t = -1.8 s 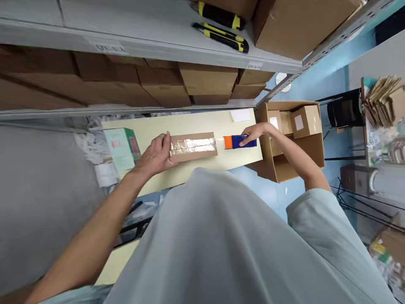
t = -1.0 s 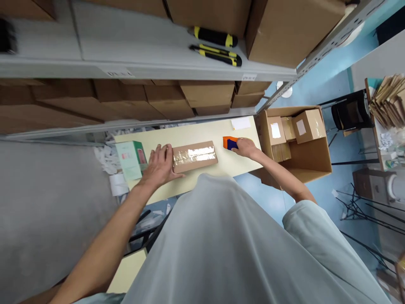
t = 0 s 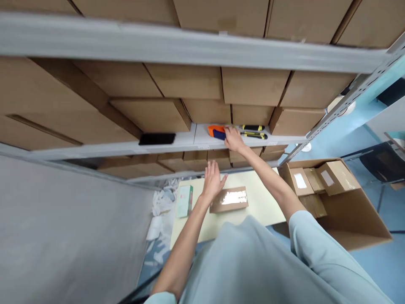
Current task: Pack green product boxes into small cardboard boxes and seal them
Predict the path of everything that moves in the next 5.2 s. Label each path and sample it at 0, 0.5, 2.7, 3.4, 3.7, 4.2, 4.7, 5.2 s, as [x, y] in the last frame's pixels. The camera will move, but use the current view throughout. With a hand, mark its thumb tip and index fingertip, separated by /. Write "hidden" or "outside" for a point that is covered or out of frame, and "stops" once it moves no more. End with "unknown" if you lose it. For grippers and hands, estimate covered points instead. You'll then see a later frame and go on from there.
left hand: [226, 175]/[218, 162] [219, 205]/[209, 200] [218, 206]/[214, 204] [218, 208]/[213, 203] [210, 210]/[208, 204] [219, 211]/[216, 205] [224, 218]/[224, 215] [222, 216]/[223, 216]
right hand: [227, 139]/[226, 130] [242, 201]/[247, 192] [249, 198]/[250, 197] [241, 203]/[247, 192] [245, 203]/[247, 196] [255, 203]/[254, 199] [249, 194]/[243, 187] [246, 189]/[243, 189]

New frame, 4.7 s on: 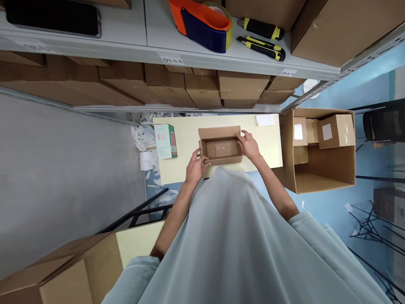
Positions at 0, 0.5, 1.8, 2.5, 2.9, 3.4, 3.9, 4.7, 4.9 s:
small brown cardboard box: [221, 147] [221, 148] [214, 150] [219, 149] [221, 148] [183, 182] [123, 261] outside outside
left hand: [210, 164]/[210, 160] [208, 161]/[209, 161] [179, 154]/[182, 153] [188, 162]/[189, 154] [195, 162]/[199, 156] [164, 214]/[165, 207] [121, 300]/[123, 289] outside outside
right hand: [240, 142]/[234, 134] [238, 136]/[233, 136] [245, 153]/[244, 153] [245, 157]/[244, 156] [245, 153]/[243, 151] [206, 165]/[205, 165] [141, 228]/[138, 231] outside outside

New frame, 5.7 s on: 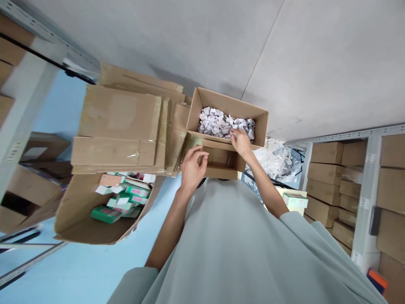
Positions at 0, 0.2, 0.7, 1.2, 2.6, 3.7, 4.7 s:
crumpled white paper wad: hidden hidden hidden hidden hidden [236, 126] [207, 163]
left hand: [204, 156]/[208, 155] [206, 157]/[211, 156] [208, 153]/[212, 153] [219, 142]/[218, 131] [216, 147]/[219, 132] [215, 145]/[218, 132] [196, 165]/[197, 152]
right hand: [232, 133]/[228, 131] [233, 133]/[230, 132] [233, 135]/[230, 135] [237, 131]/[236, 127] [232, 160]/[234, 154] [233, 132]/[235, 123] [244, 171]/[243, 171]

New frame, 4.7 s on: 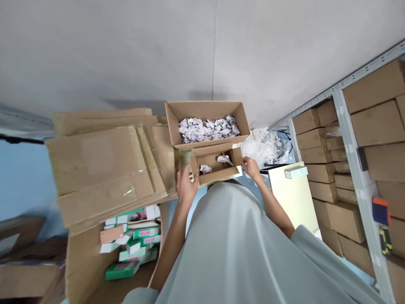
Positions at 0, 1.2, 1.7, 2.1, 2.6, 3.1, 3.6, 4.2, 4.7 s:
small brown cardboard box: [215, 164] [304, 213] [306, 207] [305, 207] [305, 207] [305, 207] [305, 207] [305, 207] [312, 208]
green product box: [296, 172] [296, 172] [296, 172] [296, 172] [297, 171] [328, 187] [317, 213] [303, 207] [312, 207]
crumpled white paper wad: [224, 159] [300, 217] [301, 211] stops
crumpled white paper wad: [205, 169] [294, 204] [295, 197] [292, 197] stops
left hand: [195, 175]/[190, 163] [297, 202]/[298, 204] [303, 197]/[304, 199] [302, 183]/[303, 184] [294, 179]/[297, 176] [321, 190]/[326, 185] [312, 207]/[315, 211] unknown
right hand: [241, 163]/[240, 163] [317, 234]/[309, 236] [316, 228]/[313, 231] [325, 233]/[320, 233] [322, 234]/[317, 234] [340, 231]/[336, 229] [318, 223]/[325, 215] [308, 215]/[306, 211] [317, 230]/[315, 230]

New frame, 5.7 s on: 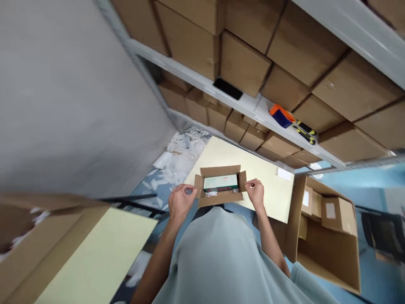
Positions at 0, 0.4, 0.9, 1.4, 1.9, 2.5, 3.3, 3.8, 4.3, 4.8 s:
small brown cardboard box: [221, 186] [170, 224] [92, 297] outside outside stops
green product box: [220, 182] [161, 229] outside outside outside stops
left hand: [193, 190]/[194, 191] [128, 266]/[132, 266] outside outside outside outside outside outside outside outside
right hand: [247, 184]/[246, 187] [201, 195]/[204, 199] [128, 243]/[134, 245] [75, 259]/[80, 261] outside [3, 292]/[1, 285] [36, 295]/[38, 296] unknown

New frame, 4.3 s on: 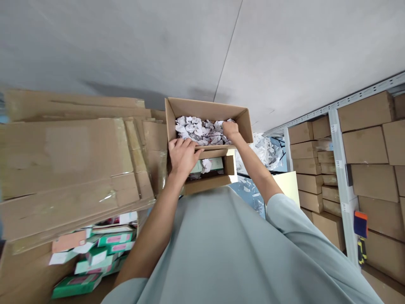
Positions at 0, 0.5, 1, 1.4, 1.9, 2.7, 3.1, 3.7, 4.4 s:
small brown cardboard box: [208, 171] [208, 171] [208, 171] [206, 171] [227, 175] [293, 222] [289, 222] [292, 223] [293, 222]
green product box: [208, 165] [208, 165] [208, 165] [208, 165] [247, 184] [320, 233] [320, 238] stops
crumpled white paper wad: [206, 165] [206, 165] [206, 165] [206, 165] [229, 175] [301, 224] [302, 223] [302, 223] hidden
crumpled white paper wad: hidden [219, 160] [217, 164] [215, 167] [236, 177] [297, 229] hidden hidden hidden
left hand: [203, 148]/[201, 148] [203, 148]/[200, 147] [204, 149]/[201, 145] [189, 173]/[176, 162] [210, 180]/[205, 182] [292, 215]/[288, 213] [291, 223]/[292, 223] [292, 224]/[294, 220] [294, 214]/[302, 210]

